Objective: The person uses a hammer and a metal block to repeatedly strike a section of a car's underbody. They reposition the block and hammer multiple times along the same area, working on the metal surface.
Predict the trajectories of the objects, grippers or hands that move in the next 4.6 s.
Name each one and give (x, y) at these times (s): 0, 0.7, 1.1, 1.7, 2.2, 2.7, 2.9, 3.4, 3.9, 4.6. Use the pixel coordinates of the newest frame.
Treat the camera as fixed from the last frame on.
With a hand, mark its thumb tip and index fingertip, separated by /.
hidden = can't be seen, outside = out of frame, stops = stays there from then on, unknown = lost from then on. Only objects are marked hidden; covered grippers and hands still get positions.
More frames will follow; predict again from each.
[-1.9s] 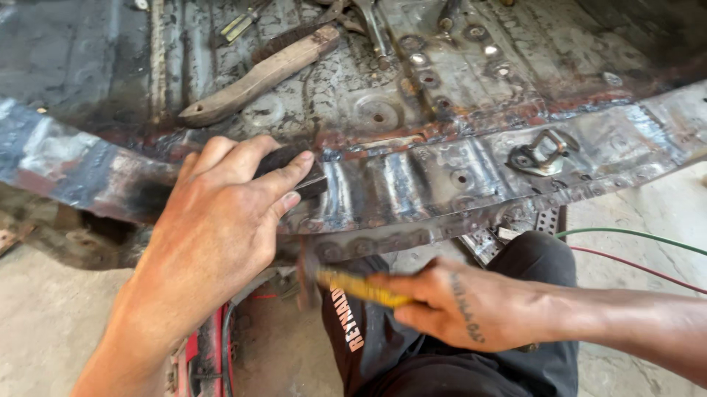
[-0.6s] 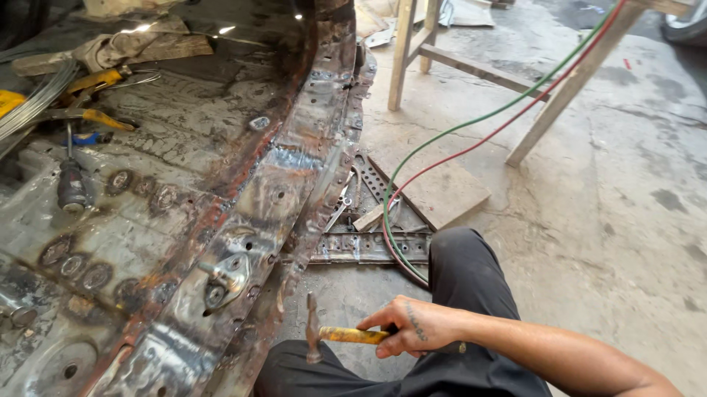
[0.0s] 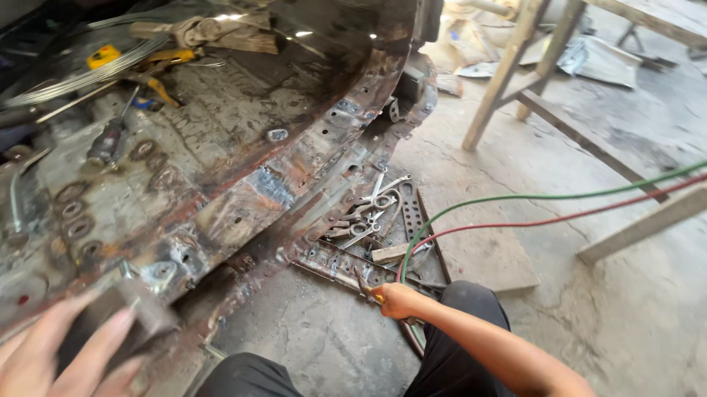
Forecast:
yellow-handled hammer: (376, 296) (395, 304) (397, 314) (404, 317) (393, 293) (416, 244) (403, 207) (402, 192) (392, 187) (397, 197)
dark metal block: (124, 326) (232, 212) (231, 209) (227, 209) (230, 222) (227, 214) (229, 216) (226, 216) (221, 220) (258, 153)
left hand: (140, 352)/(131, 302) (254, 220)/(226, 186) (277, 221)/(221, 173) (237, 231)/(220, 174) (253, 225)/(220, 184) (230, 220)/(213, 188) (229, 223)/(216, 189) (226, 225)/(214, 192) (220, 232)/(208, 198) (260, 163)/(256, 131)
right hand: (381, 307)/(367, 294) (395, 306)/(383, 297) (393, 320)/(384, 311) (407, 332)/(406, 323) (402, 303)/(395, 307) (428, 252)/(402, 263) (414, 225)/(387, 230) (404, 197)/(383, 203) (387, 188)/(366, 193) (408, 219)/(378, 203)

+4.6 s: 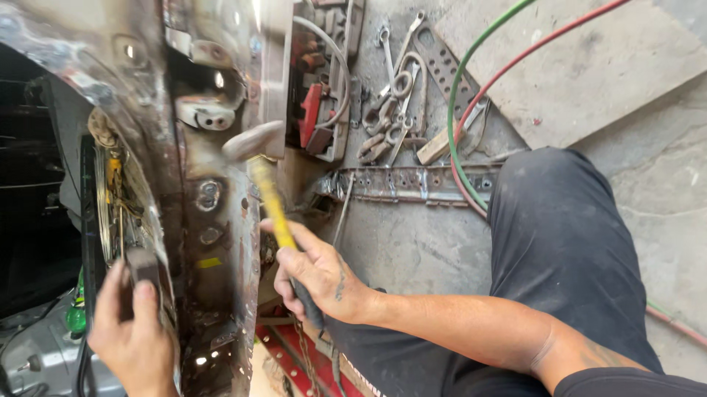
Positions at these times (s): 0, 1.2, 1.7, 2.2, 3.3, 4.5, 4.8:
yellow-handled hammer: (277, 215) (232, 215) (316, 188) (312, 170) (318, 163) (246, 271) (280, 237)
dark metal block: (141, 280) (136, 184) (258, 242) (246, 244) (231, 281) (154, 319) (215, 333)
left hand: (147, 288)/(125, 265) (139, 186)/(119, 161) (276, 264)/(232, 243) (233, 260)/(234, 227) (217, 292)/(212, 269) (186, 319)/(144, 315) (246, 341)/(200, 338)
right hand: (287, 251)/(268, 233) (226, 262)/(225, 244) (327, 218)/(322, 199) (324, 202)/(318, 175) (336, 199)/(336, 172) (251, 288)/(251, 275) (300, 267)/(296, 252)

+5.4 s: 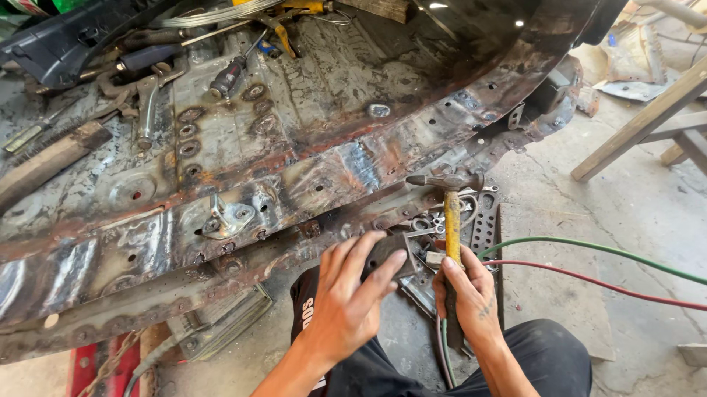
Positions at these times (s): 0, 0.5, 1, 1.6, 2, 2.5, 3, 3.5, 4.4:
yellow-handled hammer: (453, 233) (407, 295) (425, 305) (418, 278) (398, 312) (403, 294) (394, 310) (385, 301) (380, 241)
dark metal block: (390, 257) (219, 202) (231, 180) (226, 186) (227, 187) (220, 185) (214, 191) (215, 192) (346, 169)
left hand: (392, 283)/(400, 249) (228, 222)/(209, 195) (240, 200)/(223, 167) (233, 206)/(216, 173) (232, 208)/(213, 172) (228, 205)/(201, 161) (224, 215)/(203, 177) (226, 217)/(204, 177) (342, 184)/(359, 158)
right hand: (445, 261)/(435, 245) (437, 310)/(426, 282) (448, 297)/(438, 292) (440, 279)/(418, 263) (432, 311)/(419, 291) (440, 313)/(429, 284) (424, 332)/(401, 306) (423, 327)/(398, 300) (409, 265)/(408, 249)

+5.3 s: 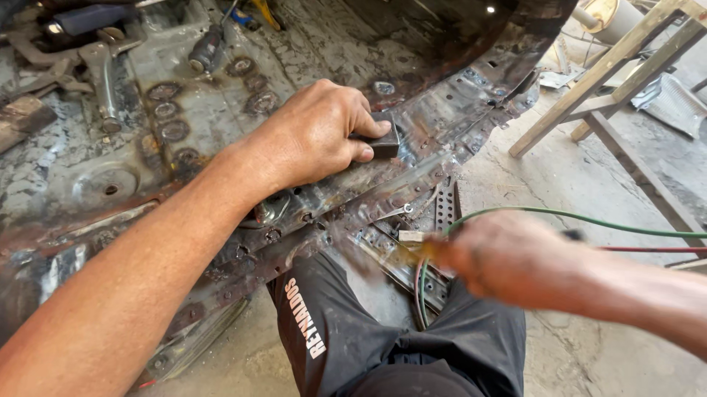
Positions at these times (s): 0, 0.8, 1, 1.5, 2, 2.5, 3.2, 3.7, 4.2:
yellow-handled hammer: (424, 251) (411, 291) (391, 234) (392, 238) (412, 276) (457, 195) (529, 183) (480, 131) (478, 109)
dark metal block: (377, 136) (373, 136) (372, 135) (373, 137) (361, 128) (354, 135) (402, 244) (411, 180) (420, 178)
left hand: (369, 153)/(387, 123) (363, 155)/(383, 117) (363, 155)/(379, 123) (366, 155)/(380, 121) (357, 142)/(366, 103) (345, 153)/(356, 119) (406, 272)/(398, 221) (379, 173)/(398, 155) (386, 173)/(407, 151)
right hand: (448, 262)/(434, 250) (425, 287)/(416, 280) (437, 257)/(427, 244) (431, 254)/(419, 235) (447, 286)/(439, 271) (495, 212)/(474, 188) (552, 209)/(539, 185) (512, 168)/(507, 121) (522, 153)/(511, 110)

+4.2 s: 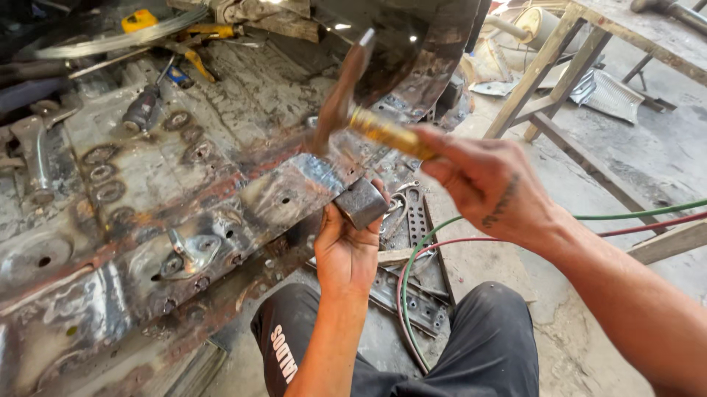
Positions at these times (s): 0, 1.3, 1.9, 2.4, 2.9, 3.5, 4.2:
yellow-handled hammer: (391, 135) (364, 103) (380, 97) (424, 107) (426, 105) (426, 80) (426, 107)
dark metal block: (361, 203) (336, 219) (337, 220) (378, 183) (395, 162) (398, 156) (399, 158)
left hand: (327, 202)/(345, 179) (300, 222)/(310, 200) (303, 225)/(309, 198) (353, 181)/(367, 160) (369, 158)/(378, 139) (372, 151)/(378, 132) (373, 155)/(383, 135)
right hand: (438, 168)/(418, 132) (402, 138)/(388, 101) (411, 122)/(396, 90) (452, 125)/(440, 98) (456, 127)/(444, 96) (462, 106)/(451, 77) (460, 127)/(446, 100)

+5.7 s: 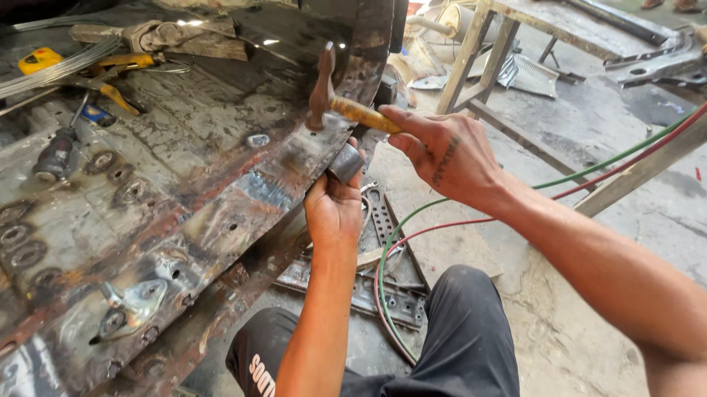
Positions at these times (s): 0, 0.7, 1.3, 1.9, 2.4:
yellow-handled hammer: (365, 116) (377, 109) (437, 192) (390, 309) outside
dark metal block: (346, 163) (345, 163) (352, 219) (381, 280) (302, 214)
left hand: (320, 162)/(328, 142) (320, 161)/(330, 141) (330, 211)/(349, 193) (380, 296)/(378, 269) (324, 246)/(308, 186)
right hand: (397, 145)/(387, 114) (401, 140)/(386, 105) (440, 209)/(430, 203) (391, 320)/(383, 310) outside

